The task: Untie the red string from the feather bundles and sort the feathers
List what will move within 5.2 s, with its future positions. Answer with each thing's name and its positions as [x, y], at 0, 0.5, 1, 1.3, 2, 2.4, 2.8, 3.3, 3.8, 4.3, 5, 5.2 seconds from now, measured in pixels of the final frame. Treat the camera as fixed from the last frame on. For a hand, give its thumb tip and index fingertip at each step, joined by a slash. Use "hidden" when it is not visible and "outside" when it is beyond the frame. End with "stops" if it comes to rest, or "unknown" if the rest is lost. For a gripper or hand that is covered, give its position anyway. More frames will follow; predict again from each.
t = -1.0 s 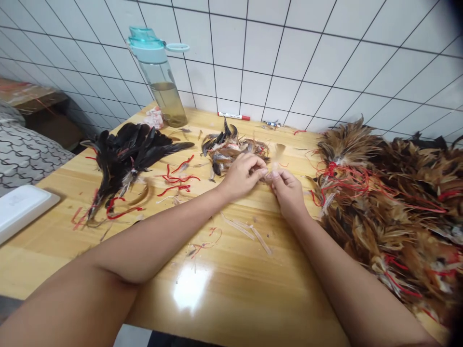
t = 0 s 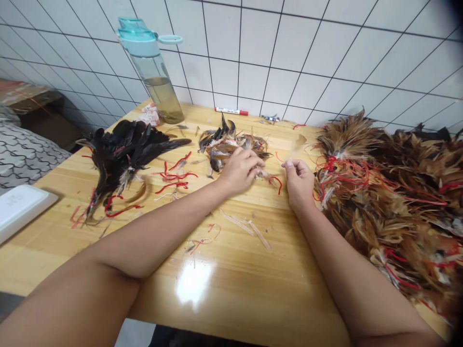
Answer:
small bunch of brown feathers: [294, 152] [280, 154] [273, 154] [266, 153] [264, 154] [279, 149] [280, 150] [274, 151] [265, 155] [271, 155] stops
left hand: [258, 168]/[263, 166] [257, 168]/[259, 171] [263, 162]/[261, 161] [263, 159]/[258, 161] [265, 166]/[259, 169] [260, 164]/[262, 162] [264, 178]/[264, 180] [257, 167]/[259, 169] [260, 165]/[258, 165] [263, 163]/[262, 166] [264, 169]/[263, 172] [262, 169]/[263, 171]
right hand: [287, 161]/[283, 166] [277, 166]/[275, 172] [270, 168]/[270, 174] [271, 168]/[267, 174] [264, 172]/[262, 176] [275, 164]/[272, 169] [275, 165]/[271, 170] [272, 168]/[270, 175] [267, 172]/[264, 175] [267, 170]/[268, 176] [267, 171]/[266, 177] [267, 171]/[264, 176]

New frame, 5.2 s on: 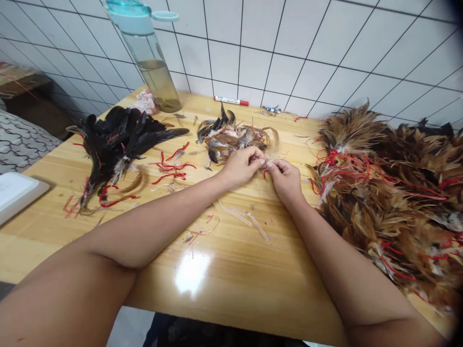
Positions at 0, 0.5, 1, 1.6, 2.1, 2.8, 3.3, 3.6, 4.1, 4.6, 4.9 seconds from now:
small bunch of brown feathers: [272, 147] [274, 146] [267, 147] [277, 140] [281, 142] [270, 146] [276, 144] [279, 143] [286, 140] [282, 142] [278, 140]

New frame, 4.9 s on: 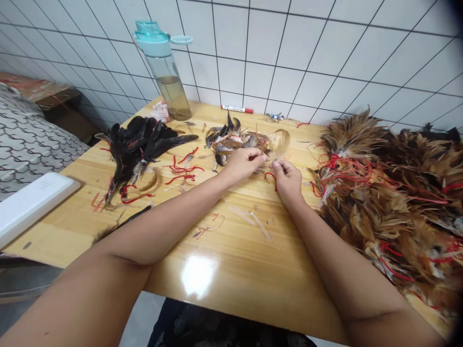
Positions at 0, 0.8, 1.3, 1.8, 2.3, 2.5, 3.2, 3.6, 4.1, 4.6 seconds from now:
small bunch of brown feathers: [279, 146] [266, 152] [267, 153] [279, 149] [284, 148] [280, 148] [267, 155] [278, 149] [282, 150] [278, 151]
left hand: [267, 156]/[264, 165] [263, 167]/[258, 167] [263, 168]/[260, 166] [248, 151]/[247, 149] [253, 168]/[257, 165] [249, 163]/[252, 166] [257, 165]/[256, 168] [252, 160]/[255, 154] [251, 165]/[252, 168] [253, 165]/[255, 169]
right hand: [274, 162]/[270, 168] [264, 169]/[262, 176] [263, 172]/[262, 178] [270, 165]/[268, 172] [274, 164]/[271, 169] [272, 166]/[269, 172] [266, 172]/[263, 178] [272, 165]/[269, 171] stops

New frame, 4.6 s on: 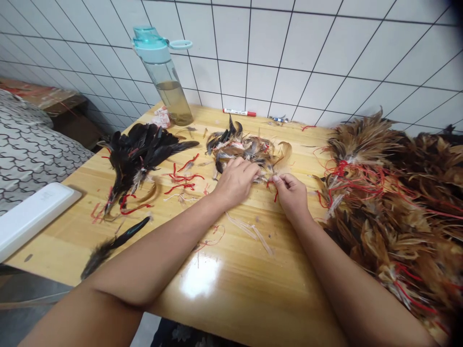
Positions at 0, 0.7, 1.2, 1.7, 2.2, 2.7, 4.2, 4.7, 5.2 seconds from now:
small bunch of brown feathers: [281, 159] [270, 166] [283, 158] [268, 164] [265, 163] [257, 161] [284, 158] [280, 160] [272, 164]
left hand: [255, 174]/[257, 178] [261, 177]/[258, 178] [258, 167]/[258, 167] [264, 180]/[263, 185] [268, 180]/[261, 180] [264, 172]/[256, 179] [253, 180]/[255, 177] [254, 175]/[255, 177] [260, 178]/[263, 182]
right hand: [274, 177]/[270, 181] [265, 184]/[263, 190] [275, 174]/[271, 180] [264, 184]/[260, 191] [260, 186]/[257, 191] [260, 184]/[259, 188] [275, 173]/[274, 180] [274, 176]/[270, 182] [268, 182]/[266, 188]

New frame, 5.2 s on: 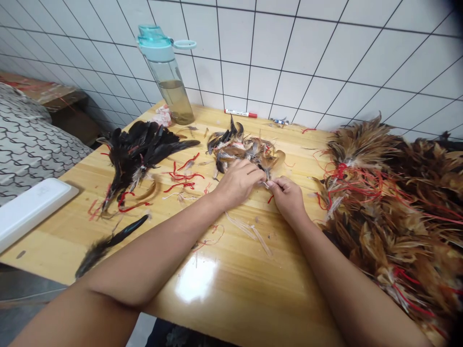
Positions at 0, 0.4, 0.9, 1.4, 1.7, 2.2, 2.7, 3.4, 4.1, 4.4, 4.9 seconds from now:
small bunch of brown feathers: [272, 165] [267, 167] [277, 170] [272, 165] [271, 166] [259, 159] [260, 160] [257, 162] [263, 163] [272, 170] [292, 159]
left hand: [261, 179]/[263, 182] [261, 180]/[265, 186] [266, 182]/[267, 184] [266, 179]/[265, 188] [269, 182]/[262, 187] [264, 174]/[259, 177] [267, 178]/[261, 180] [265, 177]/[261, 178] [266, 179]/[258, 182] [267, 184]/[260, 187] [249, 170]/[253, 169]
right hand: [268, 182]/[266, 189] [266, 184]/[264, 192] [261, 187]/[262, 195] [266, 182]/[265, 192] [262, 184]/[261, 196] [261, 185]/[260, 187] [261, 185]/[260, 189] [261, 184]/[260, 188] [261, 184]/[261, 181] [260, 186]/[264, 194] [278, 171]/[278, 181]

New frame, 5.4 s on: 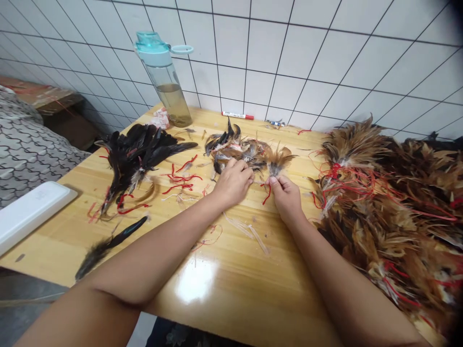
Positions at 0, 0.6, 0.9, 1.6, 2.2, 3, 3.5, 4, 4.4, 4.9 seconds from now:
small bunch of brown feathers: [277, 161] [278, 162] [275, 163] [268, 167] [285, 160] [267, 167] [278, 163] [289, 160] [290, 159] [285, 161]
short red string: [268, 191] [268, 191] [268, 191] [268, 191] [268, 191] [268, 191] [268, 191] [268, 191] [268, 191] [272, 203]
left hand: [251, 178]/[252, 181] [252, 178]/[256, 182] [251, 177]/[255, 181] [258, 177]/[254, 180] [255, 173]/[258, 170] [260, 182]/[257, 182] [245, 169]/[248, 167] [256, 183]/[262, 180] [258, 182]/[259, 184] [260, 188]/[260, 193]
right hand: [269, 178]/[266, 184] [275, 178]/[268, 184] [272, 179]/[268, 187] [265, 183]/[259, 187] [271, 175]/[271, 181] [260, 185]/[259, 192] unknown

